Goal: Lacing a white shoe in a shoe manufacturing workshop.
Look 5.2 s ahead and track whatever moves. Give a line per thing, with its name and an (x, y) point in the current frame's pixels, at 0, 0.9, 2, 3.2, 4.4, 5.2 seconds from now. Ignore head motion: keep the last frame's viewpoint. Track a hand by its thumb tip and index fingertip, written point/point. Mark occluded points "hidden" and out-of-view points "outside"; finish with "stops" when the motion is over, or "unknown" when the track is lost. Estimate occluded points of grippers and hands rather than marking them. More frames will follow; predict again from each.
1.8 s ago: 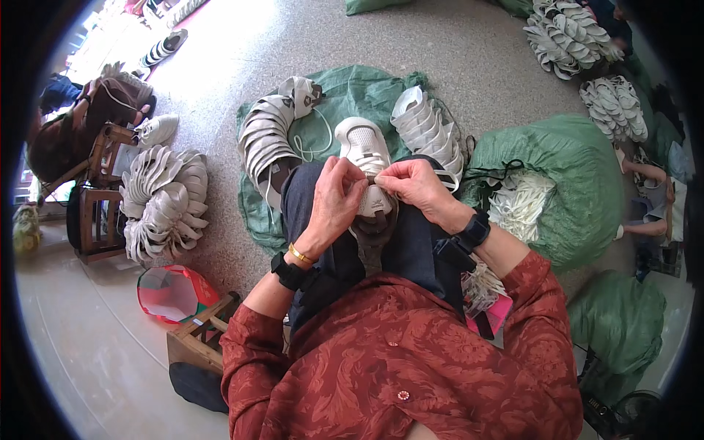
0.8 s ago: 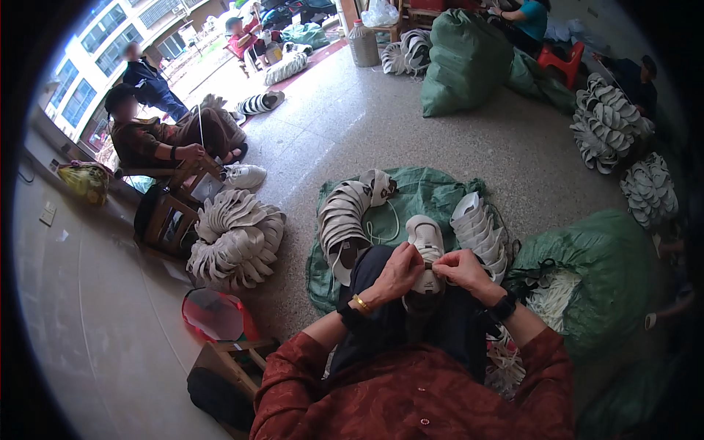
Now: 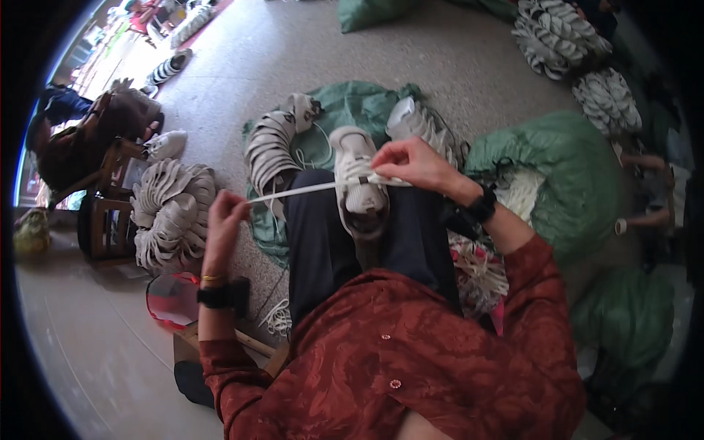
left hand: (245, 200)/(243, 202) (327, 198)/(326, 185) (341, 197)/(343, 183) (344, 201)/(347, 188) (344, 193)/(343, 182) (302, 195)/(298, 192)
right hand: (377, 169)/(372, 166) (390, 187)/(388, 180) (383, 193)/(392, 190) (380, 193)/(389, 190) (391, 195)/(393, 190) (437, 182)/(436, 178)

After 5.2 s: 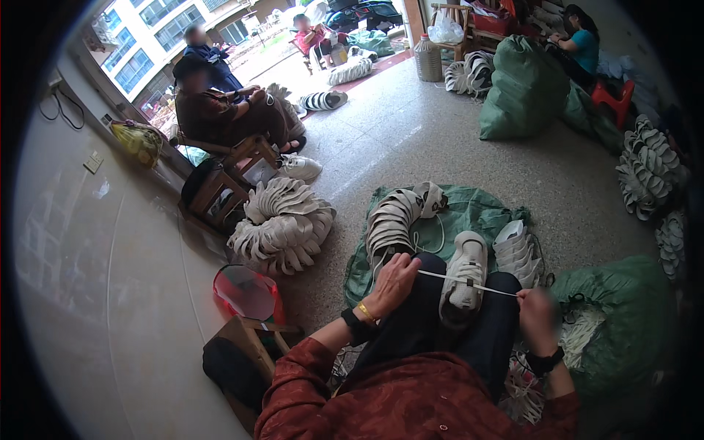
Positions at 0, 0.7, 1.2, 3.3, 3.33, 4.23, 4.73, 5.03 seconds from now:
left hand: (416, 271)/(414, 268) (381, 256)/(380, 252) (350, 242)/(344, 240) (441, 280)/(432, 281) (440, 280)/(432, 281) (438, 282)/(433, 282) (440, 280)/(433, 281) (443, 277)/(438, 277)
right hand: (521, 299)/(522, 296) (541, 296)/(541, 296) (570, 295)/(568, 294) (488, 282)/(484, 277) (488, 282)/(484, 277) (485, 288)/(485, 284) (482, 290)/(482, 287) (483, 288)/(490, 287)

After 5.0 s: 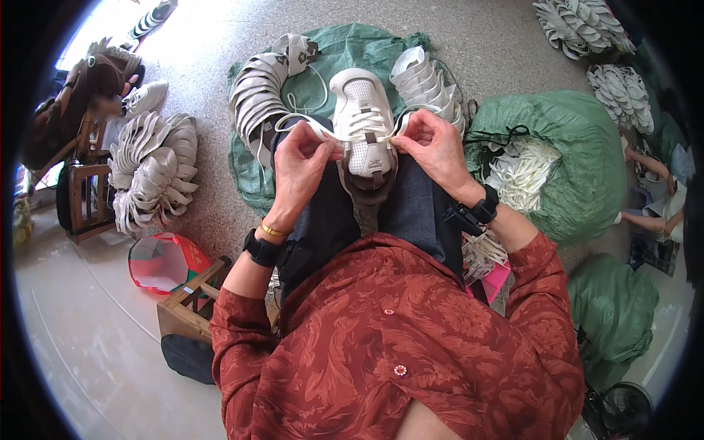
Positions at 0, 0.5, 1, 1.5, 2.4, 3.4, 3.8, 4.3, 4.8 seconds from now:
white sneaker upper: (364, 134) (363, 134) (365, 134) (363, 134) (363, 128) (361, 117) (364, 128) (367, 134) (370, 134)
white shoelace: (364, 128) (363, 128) (365, 127) (365, 126) (363, 121) (360, 115) (370, 131) (381, 123) (383, 135)
left hand: (331, 139)/(325, 142) (337, 145)/(325, 149) (339, 143)/(318, 149) (339, 143)/(329, 142) (343, 148)/(335, 139) (342, 150)/(333, 140) (342, 146)/(332, 143) (350, 130)/(342, 129) (347, 139)/(341, 144)
right hand: (394, 137)/(403, 132) (395, 137)/(397, 136) (394, 141)/(402, 133) (399, 141)/(396, 126) (398, 140)/(394, 133) (360, 145)/(363, 139) (462, 217)/(475, 214) (417, 141)/(425, 146) (449, 153)/(455, 166)

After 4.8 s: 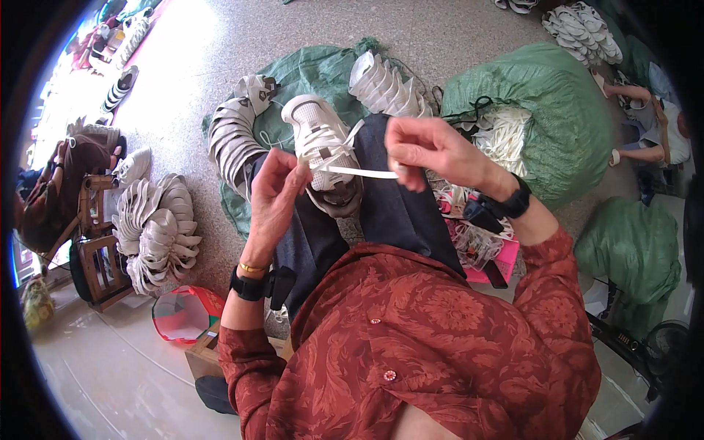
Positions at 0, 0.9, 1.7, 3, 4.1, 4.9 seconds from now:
left hand: (303, 166)/(300, 171) (294, 161)/(288, 160) (304, 168)/(299, 172) (302, 166)/(290, 168) (299, 164)/(282, 164) (293, 186)/(285, 184)
right hand: (392, 151)/(404, 161) (349, 146)/(354, 143) (351, 139)/(348, 138) (389, 164)/(396, 166) (360, 135)/(366, 135) (376, 161)/(377, 150)

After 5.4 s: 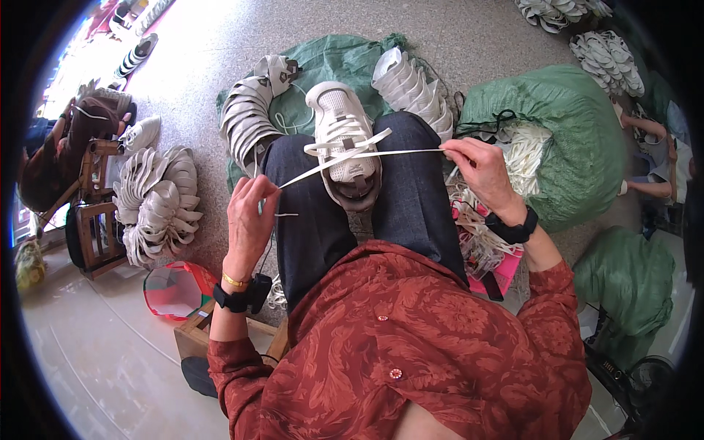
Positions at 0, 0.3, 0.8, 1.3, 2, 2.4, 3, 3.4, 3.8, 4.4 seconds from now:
white shoelace: (347, 147) (346, 148) (349, 148) (349, 129) stops
left hand: (276, 192)/(270, 192) (259, 208)/(253, 208) (258, 217)/(251, 216) (302, 139)/(298, 143) (315, 168)/(307, 171) (313, 158)/(306, 161) (317, 164)/(311, 167) (321, 163)/(313, 167) (321, 163)/(312, 164) (328, 159)/(317, 162)
right hand: (450, 151)/(447, 145) (466, 156)/(460, 151) (459, 168)/(461, 168) (402, 124)/(394, 121) (380, 149)/(377, 143) (385, 151)/(383, 142) (399, 150)/(394, 145) (398, 147)/(394, 144) (394, 148)/(390, 147) (384, 156)/(389, 147)

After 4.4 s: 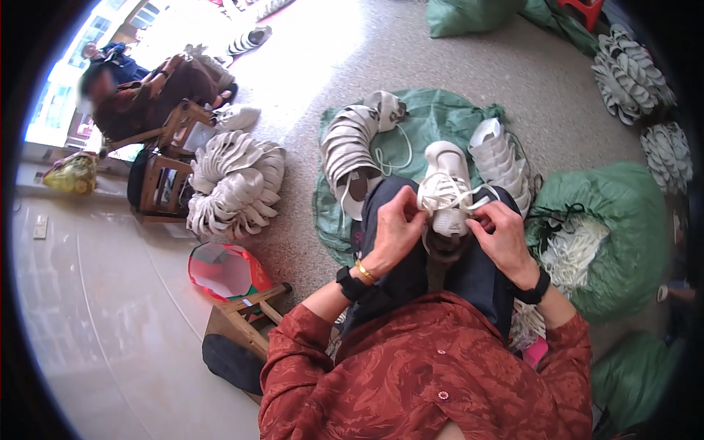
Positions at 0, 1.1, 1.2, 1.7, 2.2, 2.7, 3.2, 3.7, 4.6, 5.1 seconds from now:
left hand: (425, 210)/(416, 209) (425, 218)/(416, 211) (425, 218)/(416, 211) (423, 216)/(418, 212) (423, 218)/(420, 214) (422, 211)/(416, 211) (419, 211)/(414, 212) (418, 210)/(414, 212) (414, 217)/(403, 215) (427, 243)/(421, 239)
right hand: (473, 221)/(479, 214) (443, 237)/(447, 230) (442, 232)/(446, 224) (437, 225)/(439, 221) (481, 231)/(480, 226) (479, 228)/(481, 221) (479, 225)/(478, 214) (486, 214)/(486, 207) (488, 212)/(490, 204) (480, 218)/(478, 208)

